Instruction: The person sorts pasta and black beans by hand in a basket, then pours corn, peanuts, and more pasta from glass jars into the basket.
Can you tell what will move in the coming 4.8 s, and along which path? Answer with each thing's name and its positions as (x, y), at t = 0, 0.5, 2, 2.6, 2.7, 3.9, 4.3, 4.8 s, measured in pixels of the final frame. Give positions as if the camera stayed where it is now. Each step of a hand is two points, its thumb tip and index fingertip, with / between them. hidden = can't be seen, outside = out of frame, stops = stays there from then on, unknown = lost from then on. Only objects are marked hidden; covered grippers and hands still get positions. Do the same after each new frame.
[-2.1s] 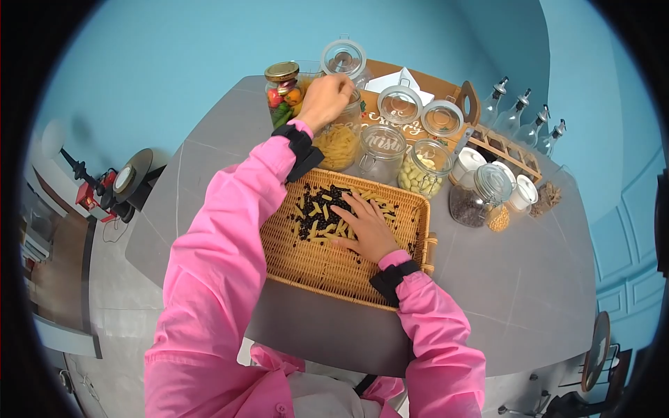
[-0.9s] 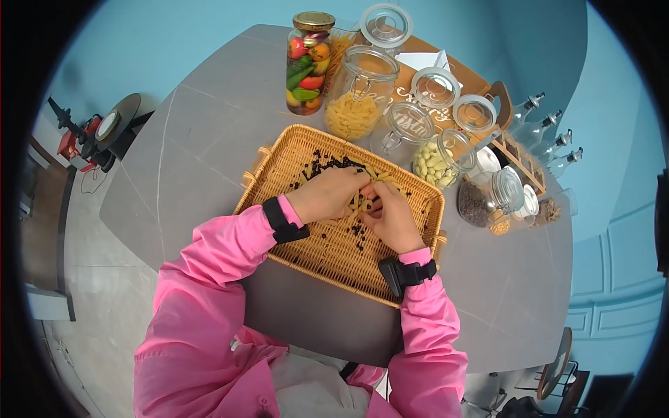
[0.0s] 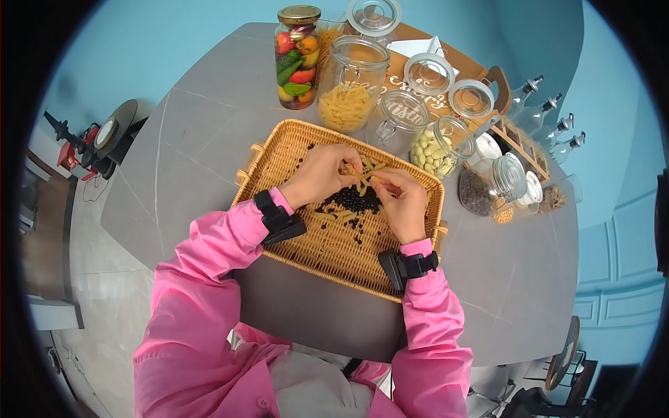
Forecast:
handful of yellow penne pasta: (374, 180) (375, 182) hidden hidden hidden hidden hidden (402, 181)
small bunch of yellow penne pasta: (350, 169) (357, 173) (368, 180) hidden hidden (372, 55) hidden hidden
left hand: (354, 181)/(355, 170) (363, 183)/(368, 172) (362, 192)/(375, 179) (362, 168)/(369, 163) (363, 163)/(368, 159) (363, 52)/(380, 50) (365, 58)/(387, 53) (383, 156)/(394, 178)
right hand: (376, 184)/(375, 172) (382, 185)/(374, 173) (409, 164)/(414, 188) (405, 165)/(409, 189) (405, 165)/(408, 188) (402, 168)/(402, 187) (401, 167)/(399, 183) (420, 159)/(395, 165)

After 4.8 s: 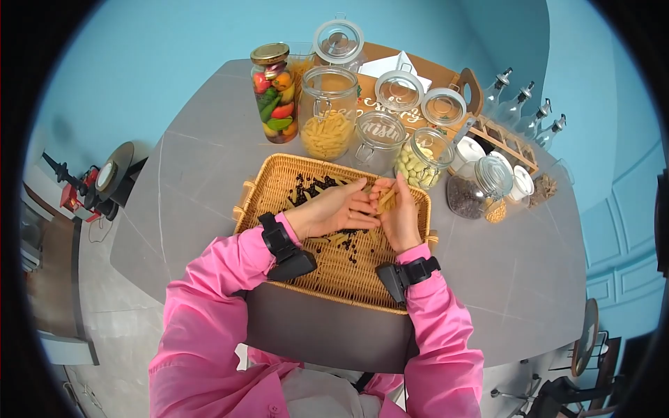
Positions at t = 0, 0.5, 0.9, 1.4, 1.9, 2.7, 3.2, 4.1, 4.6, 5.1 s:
handful of yellow penne pasta: (385, 199) (368, 207) (366, 207) (354, 203) hidden hidden (346, 84) hidden hidden hidden
pile of black beans: (319, 192) (319, 192) (319, 192) (319, 192) (319, 192) (319, 192) (319, 192) (319, 192) (319, 192) (315, 207)
left hand: (362, 178)/(377, 196) (353, 179)/(374, 194) (357, 186)/(374, 194) (357, 185)/(369, 192) (350, 126)/(348, 132) (345, 82)/(338, 81) (345, 82)/(345, 79) (309, 166)/(314, 169) (303, 165)/(308, 166) (291, 147)/(297, 149)
right hand: (399, 174)/(376, 184) (389, 177)/(365, 175) (391, 180)/(368, 171) (411, 176)/(385, 173) (367, 194)/(367, 191) (349, 221)/(357, 198) (349, 221)/(357, 198) (358, 208)/(361, 197) (353, 257)/(346, 265) (329, 228)/(314, 245)

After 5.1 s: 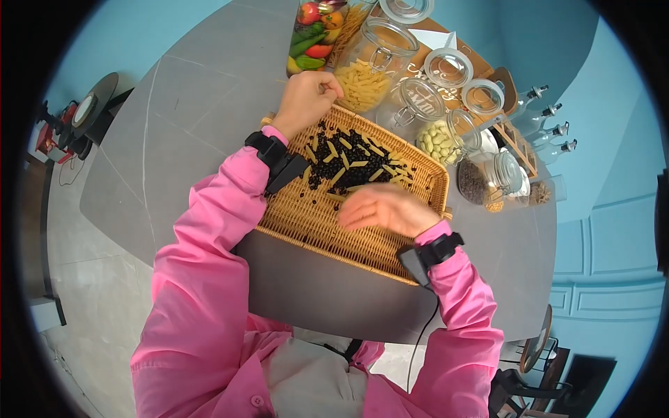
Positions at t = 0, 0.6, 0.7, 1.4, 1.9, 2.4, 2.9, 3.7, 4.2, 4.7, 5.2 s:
right hand: (368, 188)/(345, 204) (309, 185)/(283, 196) (309, 176)/(285, 182) (438, 203)/(426, 206) (428, 188)/(426, 187) (433, 191)/(434, 189) (430, 189)/(429, 189) (429, 209)/(432, 206) (431, 195)/(432, 192) (431, 187)/(425, 175) (423, 183)/(421, 175)

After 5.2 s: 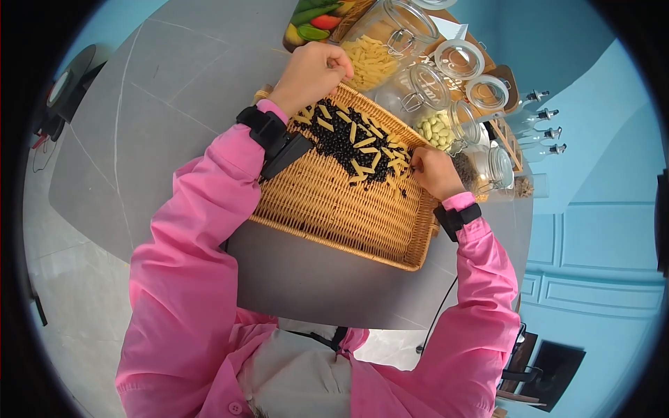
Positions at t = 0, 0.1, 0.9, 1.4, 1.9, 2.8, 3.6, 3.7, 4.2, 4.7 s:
pile of black beans: (348, 141) (348, 141) (348, 141) (348, 141) (364, 141) (360, 152) stops
few yellow penne pieces: hidden hidden hidden hidden hidden (341, 119) (344, 121) (345, 121) (354, 117) (359, 110)
left hand: (338, 70)/(345, 76) (339, 70)/(346, 75) (341, 72)/(348, 77) (348, 92)/(354, 100) (359, 168)/(371, 174) (350, 100)/(359, 105) (352, 118)/(355, 110) (347, 126)/(352, 117) (353, 127)/(349, 116) (369, 117)/(363, 117)
right hand: (419, 170)/(418, 162) (414, 168)/(413, 161) (410, 212)/(409, 209) (395, 219)/(383, 211) (389, 189)/(379, 182) (382, 165)/(372, 150) (388, 149)/(398, 142) (385, 150)/(395, 145) (386, 147)/(396, 152) (407, 133)/(395, 138)

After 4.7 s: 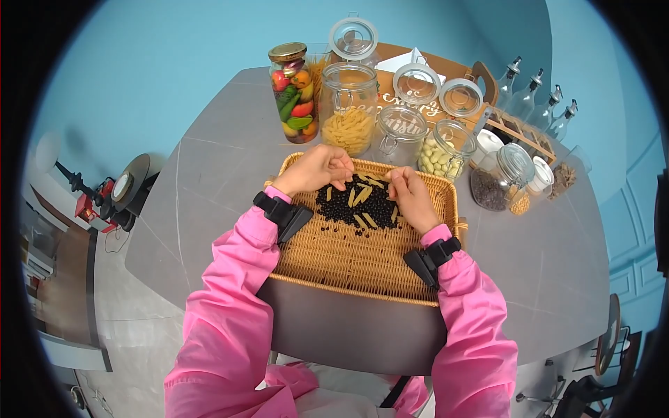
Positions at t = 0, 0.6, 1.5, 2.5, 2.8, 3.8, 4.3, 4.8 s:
few yellow penne pieces: (343, 170) (350, 192) (362, 183) (359, 169) (352, 162) (353, 71) hidden hidden
left hand: (351, 172)/(347, 175) (353, 199)/(340, 191) (365, 180)/(364, 185) (361, 171)/(352, 177) (351, 164)/(345, 162) (340, 73)/(346, 71) (305, 171)/(313, 164) (310, 187)/(318, 170)
right hand: (391, 173)/(389, 183) (371, 203)/(366, 190) (396, 173)/(391, 190) (366, 223)/(376, 218) (382, 189)/(387, 189) (379, 192)/(384, 192) (376, 191)/(382, 189) (372, 196)/(378, 192)

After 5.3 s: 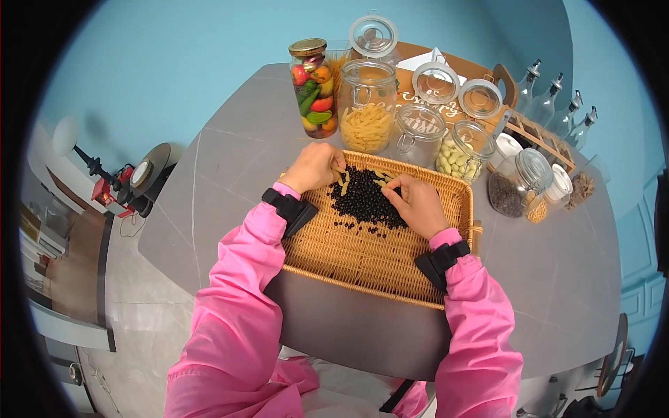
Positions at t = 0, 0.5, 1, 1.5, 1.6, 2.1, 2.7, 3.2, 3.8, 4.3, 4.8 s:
yellow penne piece: (341, 175) (348, 120) (364, 67) hidden hidden hidden hidden hidden hidden hidden hidden
yellow penne piece: (344, 188) (344, 188) (344, 188) (344, 188) (344, 188) (344, 185) (352, 180) (356, 157) (367, 68) hidden hidden
left hand: (334, 174)/(338, 167) (351, 126)/(351, 121) (364, 66)/(361, 60) (353, 66)/(359, 56) (346, 77)/(349, 70) (345, 192)/(350, 165) (346, 189)/(349, 178) (353, 160)/(352, 158) (366, 66)/(364, 60) (367, 69)/(365, 57) (385, 123)/(387, 116)

